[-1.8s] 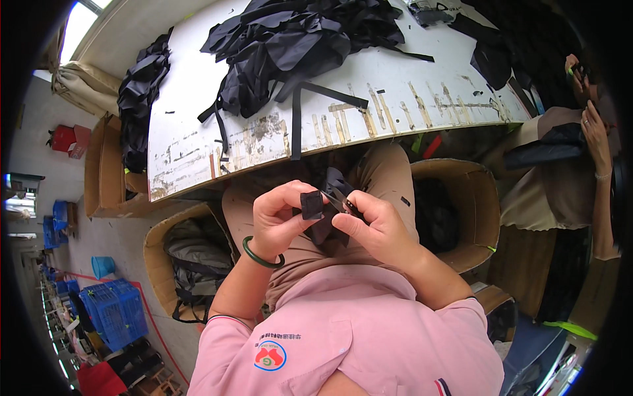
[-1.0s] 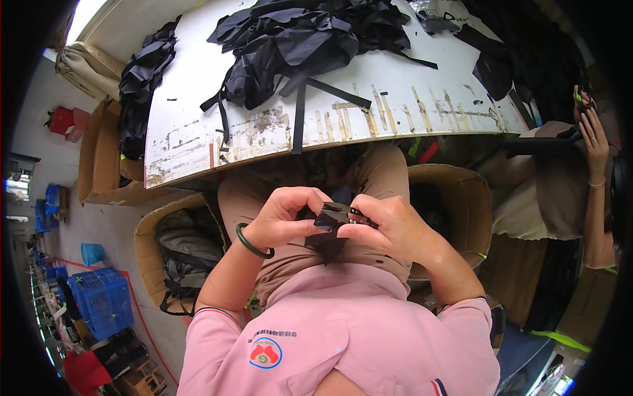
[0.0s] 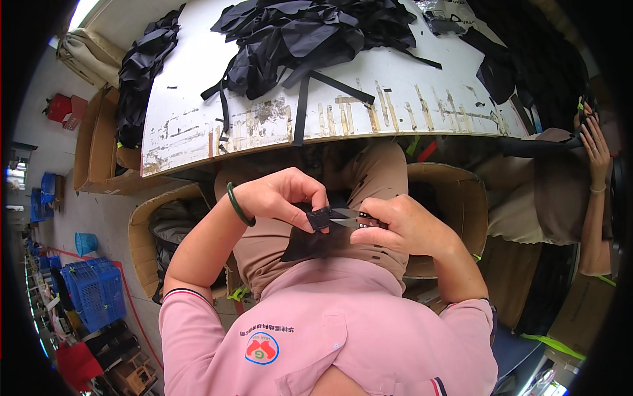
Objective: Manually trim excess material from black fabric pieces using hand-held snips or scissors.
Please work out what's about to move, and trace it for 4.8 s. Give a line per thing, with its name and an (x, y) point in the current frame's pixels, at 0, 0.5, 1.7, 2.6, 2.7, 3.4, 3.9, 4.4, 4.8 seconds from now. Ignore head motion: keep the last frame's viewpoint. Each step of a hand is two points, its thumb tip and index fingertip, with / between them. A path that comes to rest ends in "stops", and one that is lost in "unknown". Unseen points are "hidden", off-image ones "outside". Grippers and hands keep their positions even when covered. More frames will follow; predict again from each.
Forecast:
metal thread snips: (356, 219) (350, 225) (359, 210) (345, 205) (348, 208) (348, 213) (373, 194) (388, 186) (406, 176)
black fabric piece with strap: (315, 235) (310, 243) (327, 224) (330, 216) (331, 217) (337, 233) (346, 225) (433, 195) hidden
left hand: (311, 232)/(318, 224) (308, 239)/(317, 231) (323, 216)/(325, 206) (333, 210)/(328, 203) (333, 209)/(329, 202) (341, 215)/(341, 206) (347, 214)/(349, 202) (305, 55)/(301, 33) (264, 40)/(267, 35)
right hand: (355, 240)/(376, 226) (349, 246)/(364, 225) (352, 234)/(373, 220) (338, 225)/(360, 213) (340, 224)/(362, 214) (337, 219)/(349, 194) (363, 207)/(367, 201) (457, 253)/(460, 256) (456, 208)/(454, 209)

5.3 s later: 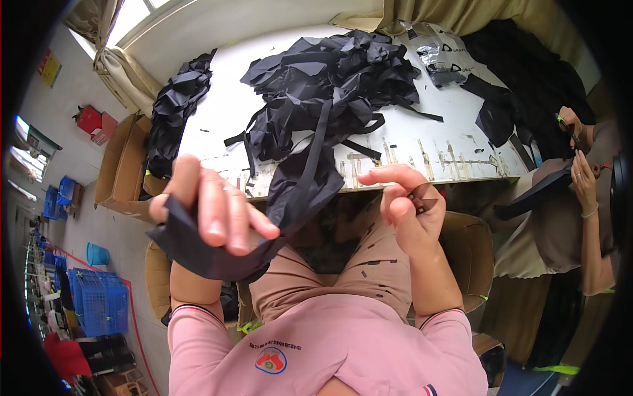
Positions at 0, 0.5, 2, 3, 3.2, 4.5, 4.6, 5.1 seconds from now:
metal thread snips: (419, 202) (390, 202) (375, 233) (366, 209) (364, 209) (341, 245) stops
black fabric piece with strap: (272, 218) (317, 214) (323, 251) (336, 237) (340, 234) (335, 223) stops
left hand: (166, 194)/(183, 212) (274, 201)/(313, 189) (313, 245)/(312, 235) (337, 237)/(335, 225) (334, 234)/(332, 226) (325, 235)/(319, 232) (328, 238)/(321, 234) (327, 239)/(320, 238)
right hand: (389, 203)/(370, 174) (356, 214)/(365, 213) (354, 243)/(359, 231) (347, 223)/(351, 219) (345, 223)/(347, 219) (330, 258)/(340, 263) (328, 257)/(342, 259) (331, 257)/(344, 259)

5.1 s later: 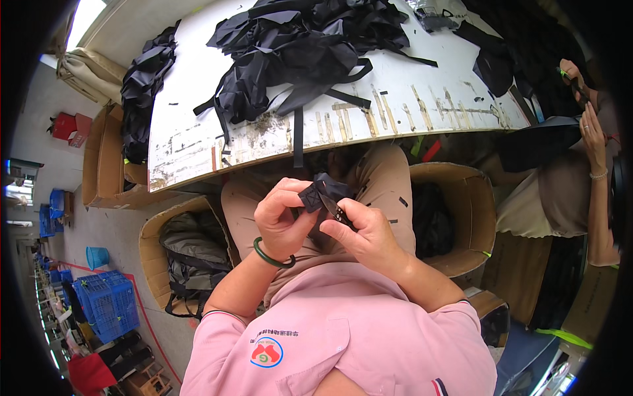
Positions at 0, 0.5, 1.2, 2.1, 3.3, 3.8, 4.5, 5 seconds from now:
metal thread snips: (335, 210) (342, 209) (351, 223) (352, 243) (348, 222) (355, 221) (382, 199) (422, 186)
black fabric piece with strap: (324, 195) (329, 202) (333, 234) (320, 263) (333, 214) (333, 216) (354, 214) (425, 214)
left hand: (316, 205)/(308, 206) (322, 216)/(314, 213) (324, 235)/(323, 226) (311, 256)/(322, 248) (331, 218)/(328, 208) (332, 223)/(330, 212) (354, 226)/(352, 213) (242, 111)/(237, 105)
right hand: (322, 228)/(339, 227) (330, 225)/(344, 227) (344, 242)/(363, 230) (352, 264)/(366, 246) (341, 243)/(362, 228) (346, 241)/(364, 228) (373, 215)/(383, 208) (474, 252)/(479, 254)

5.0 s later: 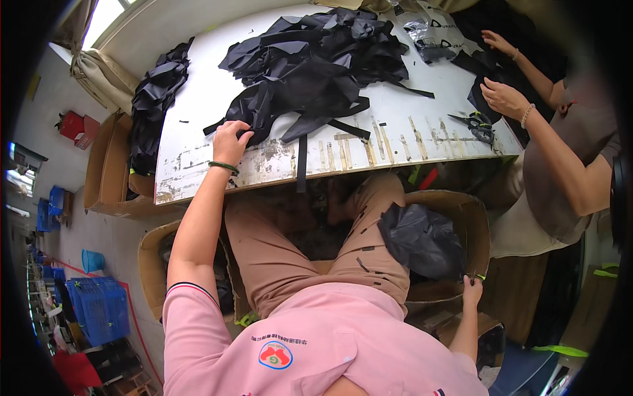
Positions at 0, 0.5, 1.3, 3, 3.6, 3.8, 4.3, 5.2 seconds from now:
metal thread snips: (417, 213) (448, 203) (392, 179) (369, 193) (358, 218) (370, 225) (364, 202) (350, 196)
black fabric piece with strap: (252, 113) (226, 142) (340, 232) (313, 212) (312, 235) (303, 244) (322, 233) (323, 237)
left hand: (252, 134)/(248, 128) (199, 104)/(197, 112) (313, 229)/(314, 187) (322, 216)/(311, 193) (312, 237)/(309, 226) (297, 233)/(299, 226) (322, 229)/(323, 211) (321, 231)/(321, 224)
right hand: (469, 277)/(474, 278) (431, 202)/(433, 196) (366, 201)/(360, 194) (336, 206)/(352, 211) (346, 228)/(345, 216) (345, 249)/(343, 242) (338, 217)/(343, 208) (337, 213)/(333, 209)

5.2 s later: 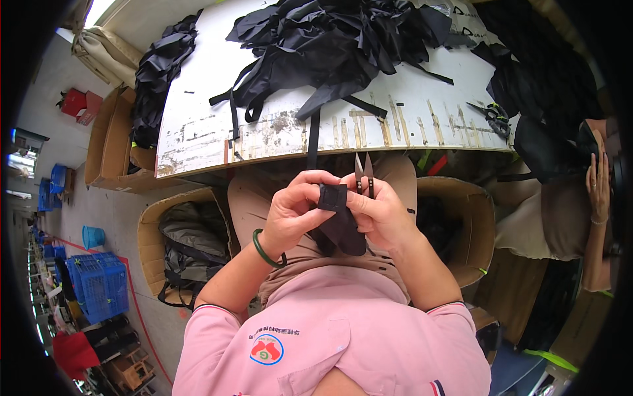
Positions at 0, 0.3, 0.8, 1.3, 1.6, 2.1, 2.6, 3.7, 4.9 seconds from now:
metal thread snips: (364, 176) (353, 179) (364, 180) (342, 209) (341, 208) (346, 210) (356, 216) (361, 230) (352, 243)
black fabric piece with strap: (337, 220) (338, 227) (332, 201) (332, 199) (333, 201) (337, 203) (335, 224) (331, 251) (316, 264)
left hand: (331, 212)/(331, 205) (330, 223)/(330, 219) (323, 202)/(321, 198) (323, 201)/(319, 197) (324, 204)/(321, 203) (328, 210)/(323, 209) (327, 220)/(325, 216) (323, 245)/(323, 237) (316, 255)/(326, 251)
right hand: (349, 193)/(345, 189) (343, 201)/(339, 198) (351, 195)/(363, 184) (328, 225)/(342, 225) (327, 223)/(348, 219) (331, 223)/(349, 220) (348, 230)/(358, 230) (355, 249)/(377, 239) (351, 262)/(365, 243)

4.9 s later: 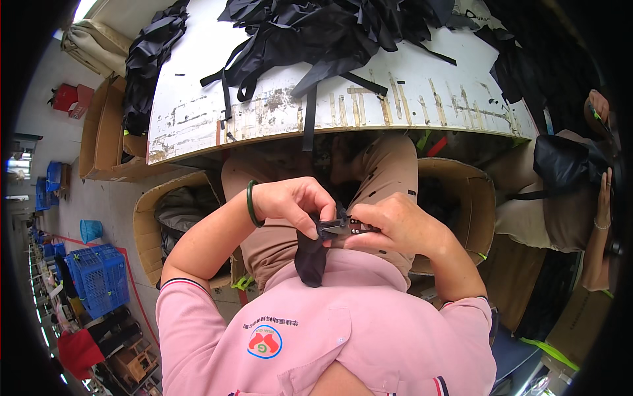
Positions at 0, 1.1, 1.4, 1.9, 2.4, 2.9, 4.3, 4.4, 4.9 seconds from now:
metal thread snips: (351, 227) (360, 204) (358, 203) (358, 203) (359, 205) (357, 206) hidden hidden (402, 143)
black fabric piece with strap: (314, 249) (339, 204) (338, 205) (338, 203) (337, 204) (342, 213) (438, 217) (447, 224) hidden
black fabric piece with strap: hidden hidden hidden hidden hidden (297, 42) (306, 34) (311, 35) (314, 66)
left hand: (313, 239)/(324, 235) (337, 201)/(338, 196) (336, 202)/(338, 198) (335, 203)/(336, 197) (334, 202)/(333, 196) (334, 207)/(337, 200) (281, 53)/(281, 38) (278, 49)/(275, 46) (265, 156)/(260, 148)
right hand: (351, 247)/(366, 226) (350, 225)/(369, 213) (347, 223)/(367, 210) (348, 223)/(369, 213) (351, 224)/(372, 215) (350, 224)/(372, 214) (445, 266)/(451, 270) (444, 267)/(449, 270) (392, 140)/(378, 136)

